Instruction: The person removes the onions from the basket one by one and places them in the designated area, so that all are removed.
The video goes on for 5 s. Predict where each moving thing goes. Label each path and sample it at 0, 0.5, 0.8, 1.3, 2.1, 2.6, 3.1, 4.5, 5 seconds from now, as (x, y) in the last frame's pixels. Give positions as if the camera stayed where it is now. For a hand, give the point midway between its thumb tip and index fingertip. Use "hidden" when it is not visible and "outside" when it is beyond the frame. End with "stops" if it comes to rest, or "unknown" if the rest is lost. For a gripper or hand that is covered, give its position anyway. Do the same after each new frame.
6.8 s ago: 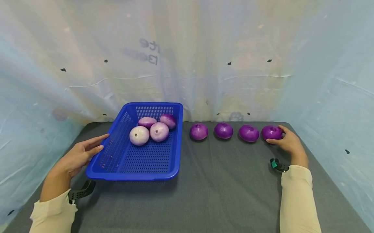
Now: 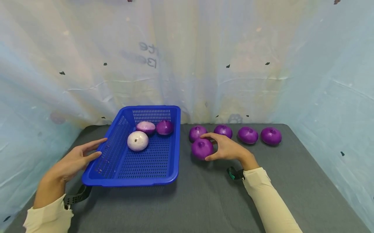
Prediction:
purple onion with pale underside: (202, 149) (203, 152) (201, 155) stops
purple onion with pointed top: (165, 127) (165, 127) (165, 127) (165, 127) (165, 127) (165, 127) (165, 127) (161, 134) (157, 141)
right hand: (200, 149) (201, 152) (199, 155) (199, 155) (200, 154) (200, 153) (190, 134) (158, 134) (152, 142)

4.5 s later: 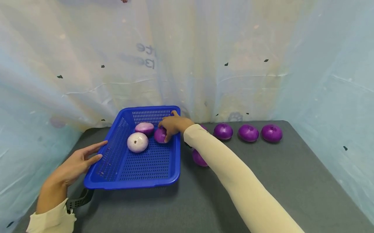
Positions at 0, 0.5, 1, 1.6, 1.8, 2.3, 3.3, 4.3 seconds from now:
purple onion with pointed top: (161, 135) (158, 141) (156, 140) (157, 136) (158, 136) (172, 145) (202, 144) (223, 138)
right hand: (159, 135) (153, 143) (152, 140) (151, 137) (154, 138) (167, 146) (197, 146) (218, 140)

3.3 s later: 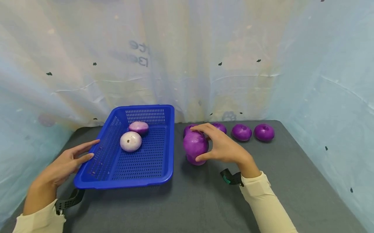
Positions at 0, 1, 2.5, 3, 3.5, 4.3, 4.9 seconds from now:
purple onion with pointed top: (196, 143) (216, 137) (220, 148) (221, 150) stops
right hand: (190, 145) (211, 139) (216, 150) (217, 152) (217, 150) (183, 141) (138, 143)

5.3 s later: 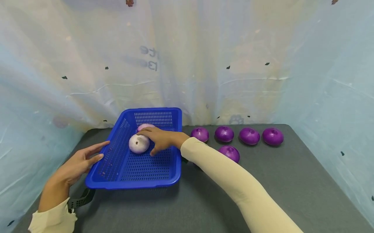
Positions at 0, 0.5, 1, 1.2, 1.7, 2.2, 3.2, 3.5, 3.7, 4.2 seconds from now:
pale pink and white onion: (139, 143) (138, 148) (140, 154) (140, 153) (139, 157) (141, 156) (142, 150) (142, 152) stops
right hand: (141, 146) (139, 152) (135, 154) (138, 153) (135, 159) (137, 157) (139, 151) (141, 153) (138, 155) (140, 155)

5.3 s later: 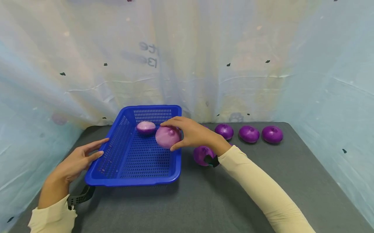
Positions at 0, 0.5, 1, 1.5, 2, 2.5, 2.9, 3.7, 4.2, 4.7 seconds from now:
pale pink and white onion: (168, 137) (195, 138) (222, 141) (241, 140) (251, 142) (252, 146) (253, 150) (255, 152) (255, 152) (255, 155)
right hand: (163, 139) (191, 141) (217, 142) (237, 141) (246, 143) (248, 146) (249, 151) (250, 151) (251, 152) (231, 143)

